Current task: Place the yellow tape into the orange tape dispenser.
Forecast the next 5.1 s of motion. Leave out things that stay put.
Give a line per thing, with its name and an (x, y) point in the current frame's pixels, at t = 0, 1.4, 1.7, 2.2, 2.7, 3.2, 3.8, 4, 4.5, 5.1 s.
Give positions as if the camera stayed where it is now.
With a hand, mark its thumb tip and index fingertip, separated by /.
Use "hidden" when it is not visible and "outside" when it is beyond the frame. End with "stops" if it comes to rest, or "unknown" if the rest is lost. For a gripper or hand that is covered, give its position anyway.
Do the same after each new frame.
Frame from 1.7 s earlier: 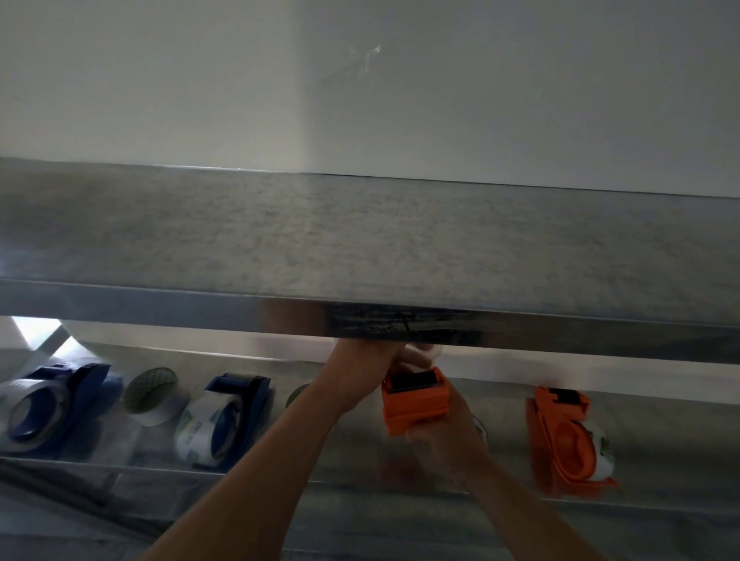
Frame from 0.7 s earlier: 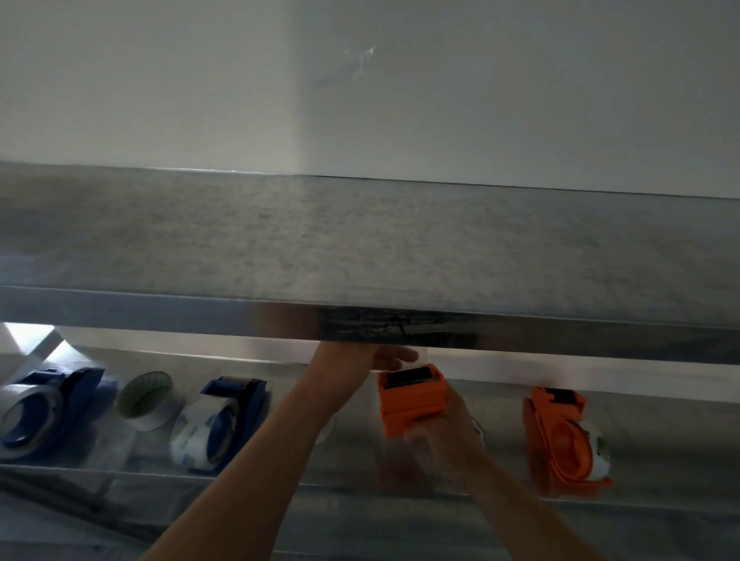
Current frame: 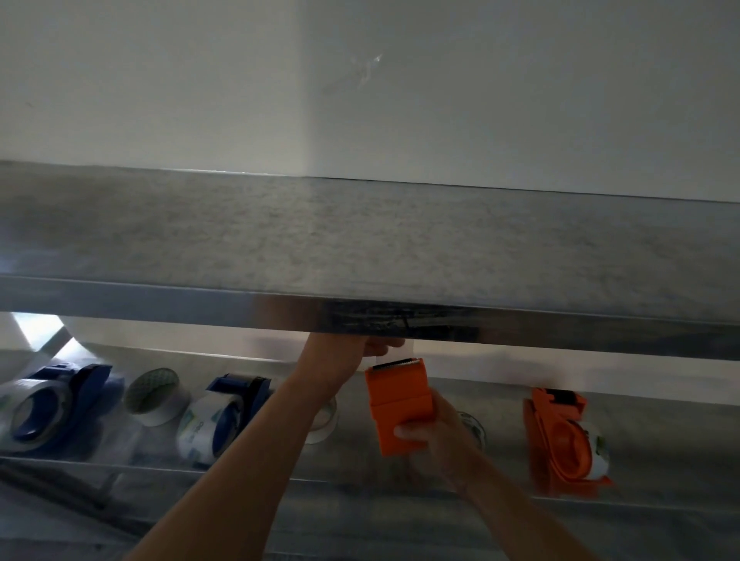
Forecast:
orange tape dispenser with wide clear tape: (400, 406) (401, 405) (407, 395) (401, 397) (382, 395) (382, 412) (386, 434) stops
left hand: (379, 310)/(395, 317) (390, 391)/(399, 384) (367, 377)/(374, 373) (366, 401)/(368, 393) (358, 393)/(342, 389) (354, 411)/(348, 396) (367, 423)/(364, 404) (374, 425)/(371, 403) (376, 420)/(369, 402) (369, 407)/(362, 400)
right hand: (390, 432)/(396, 396) (406, 379)/(394, 390) (422, 367)/(399, 374) (426, 367)/(417, 363) (371, 400)/(376, 396) (379, 418)/(378, 404) (390, 425)/(399, 430) (393, 432)/(395, 442) (410, 428)/(407, 415) (412, 404)/(408, 403)

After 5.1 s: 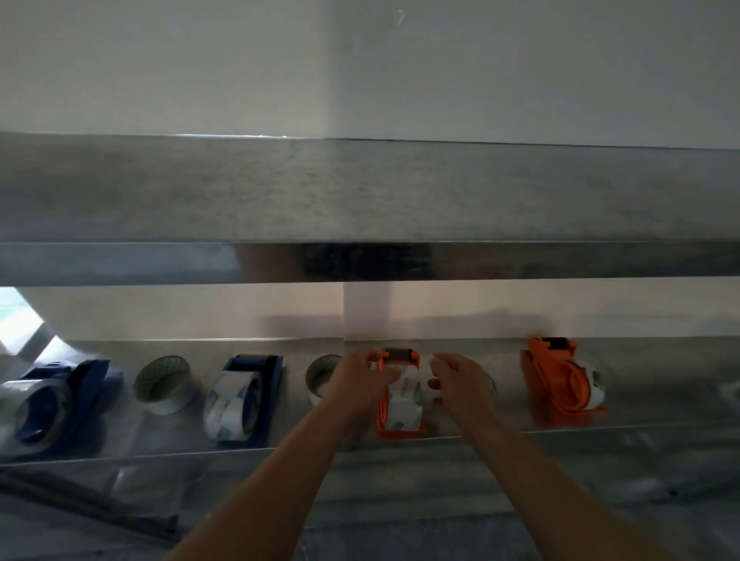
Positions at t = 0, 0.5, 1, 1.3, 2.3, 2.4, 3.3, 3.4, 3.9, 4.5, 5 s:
orange tape dispenser: (563, 376) (563, 376) (563, 376) (563, 376) (563, 376) (563, 376) (576, 389) (579, 388) (578, 384) (571, 385) (555, 386)
nearly empty clear tape roll: (591, 385) (591, 385) (591, 385) (591, 385) (591, 385) (591, 385) (598, 361) (602, 361) (649, 348) (632, 372) hidden
left hand: (396, 365)/(389, 359) (463, 380)/(448, 373) (574, 395)/(582, 409) (597, 379)/(578, 381) (606, 366)/(598, 370) (608, 369)/(602, 373) (593, 320)/(605, 343) (591, 319)/(606, 342) (596, 316)/(611, 341) (591, 330)/(607, 334) (581, 349)/(570, 326)
right hand: (432, 360)/(428, 359) (499, 381)/(483, 399) (640, 395)/(587, 386) (679, 386)/(614, 385) (664, 370)/(654, 382) (657, 373)/(662, 382) (615, 363)/(600, 374) (621, 351)/(596, 363) (637, 353)/(642, 368) (636, 382)/(627, 382) (627, 365)/(623, 349)

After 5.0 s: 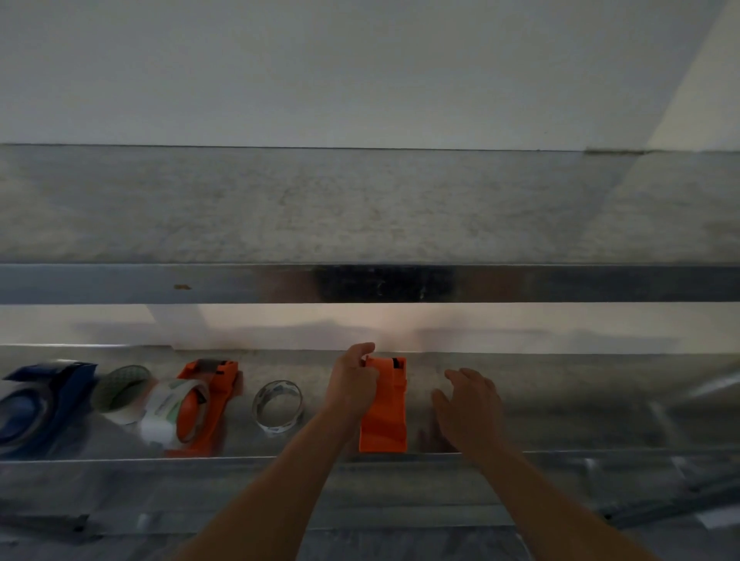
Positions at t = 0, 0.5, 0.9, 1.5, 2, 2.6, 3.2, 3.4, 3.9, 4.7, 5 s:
yellow tape roll: outside outside outside outside outside outside outside outside outside (728, 360) (710, 354)
left hand: (369, 369)/(373, 343) (383, 355)/(375, 329) (397, 358)/(393, 324) (595, 416)/(577, 374) outside outside outside outside outside outside outside
right hand: (436, 387)/(448, 368) (435, 377)/(451, 361) (454, 367)/(465, 354) (655, 426)/(637, 401) outside outside outside outside outside outside outside

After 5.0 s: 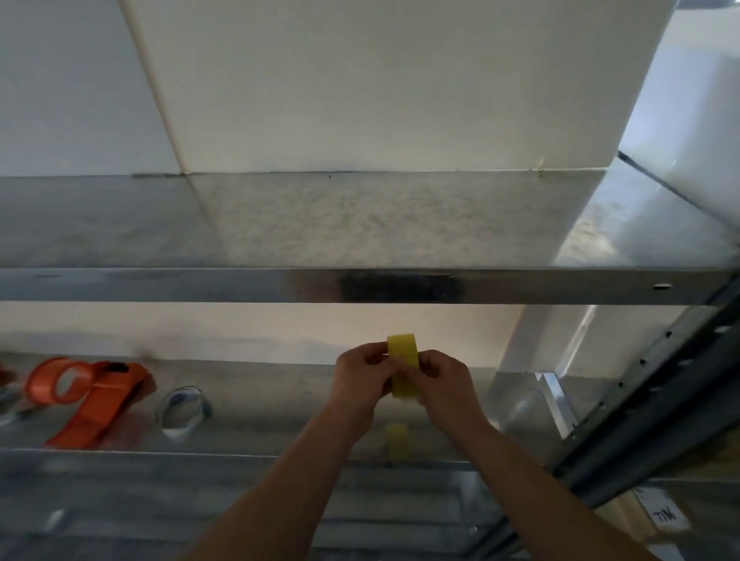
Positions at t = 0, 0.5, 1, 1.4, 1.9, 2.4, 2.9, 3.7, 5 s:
orange tape dispenser: (96, 399) (96, 399) (96, 399) (96, 399) (96, 399) (107, 400) (116, 423) (126, 405) (142, 385)
yellow tape roll: (404, 364) (302, 389) (166, 432) (98, 429) (91, 388) (117, 383) (98, 386) (86, 406) (82, 385)
left hand: (397, 359)/(392, 348) (278, 378)/(281, 368) (119, 444)/(125, 424) (40, 435)/(55, 418) outside/(1, 379) (11, 371)/(32, 370) (38, 381)/(55, 374) (52, 407)/(49, 412) (24, 371)/(31, 376)
right hand: (401, 358)/(404, 363) (281, 389)/(271, 386) (133, 425)/(122, 442) (66, 421)/(59, 441) (60, 376)/(63, 381) (84, 373)/(87, 372) (67, 382)/(75, 376) (56, 398)/(40, 420) (53, 391)/(71, 378)

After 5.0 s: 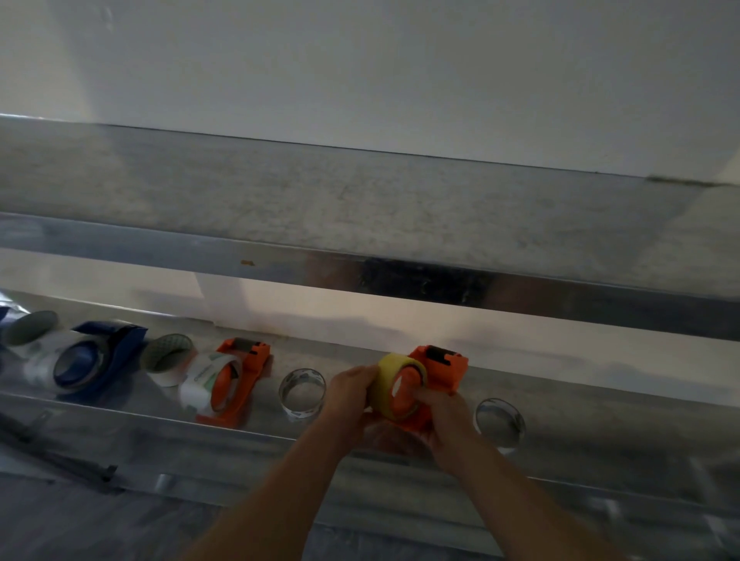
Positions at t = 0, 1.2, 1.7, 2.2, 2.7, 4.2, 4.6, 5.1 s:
orange tape dispenser: (423, 387) (392, 408) (392, 407) (390, 408) (401, 407) (396, 397) (378, 398) (382, 401)
yellow tape roll: (397, 386) (388, 410) (389, 409) (385, 413) (387, 406) (376, 371) stops
left hand: (377, 370)/(387, 377) (374, 432)/(389, 418) (373, 431)/(390, 417) (378, 426)/(392, 418) (374, 413)/(384, 405) (352, 351)/(364, 365) (374, 365)/(373, 378) (372, 362)/(378, 364)
right hand: (405, 395)/(408, 381) (381, 404)/(398, 399) (384, 399)/(401, 399) (388, 382)/(391, 387) (446, 394)/(435, 395) (386, 427)/(381, 406) (368, 436)/(371, 413) (376, 435)/(370, 404)

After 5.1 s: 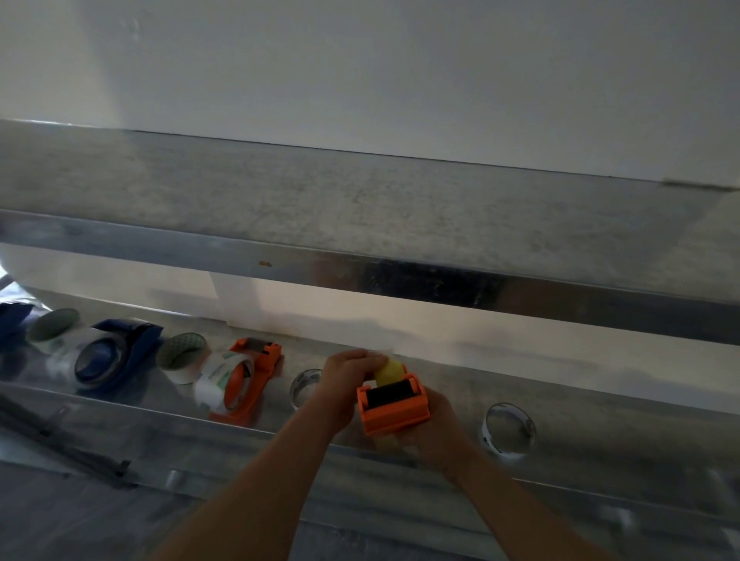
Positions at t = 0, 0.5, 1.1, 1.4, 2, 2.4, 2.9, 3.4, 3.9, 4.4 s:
orange tape dispenser: (392, 403) (406, 402) (410, 402) (408, 402) (408, 406) (409, 408) (400, 410) stops
yellow tape roll: (390, 371) (397, 368) (406, 370) hidden hidden hidden hidden hidden hidden hidden
left hand: (383, 364)/(388, 365) (386, 338)/(396, 342) (386, 344)/(398, 348) (394, 345)/(407, 350) (402, 349)/(416, 355) (401, 347)/(417, 351) (384, 344)/(399, 342) (387, 341)/(402, 341) (388, 339)/(402, 340) (395, 344)/(415, 341)
right hand: (387, 436)/(381, 405) (404, 446)/(397, 416) (405, 448)/(398, 417) (407, 448)/(397, 422) (402, 450)/(399, 425) (406, 450)/(397, 424) (405, 452)/(397, 430) (404, 451)/(393, 426) (406, 450)/(404, 430) (402, 449)/(407, 433)

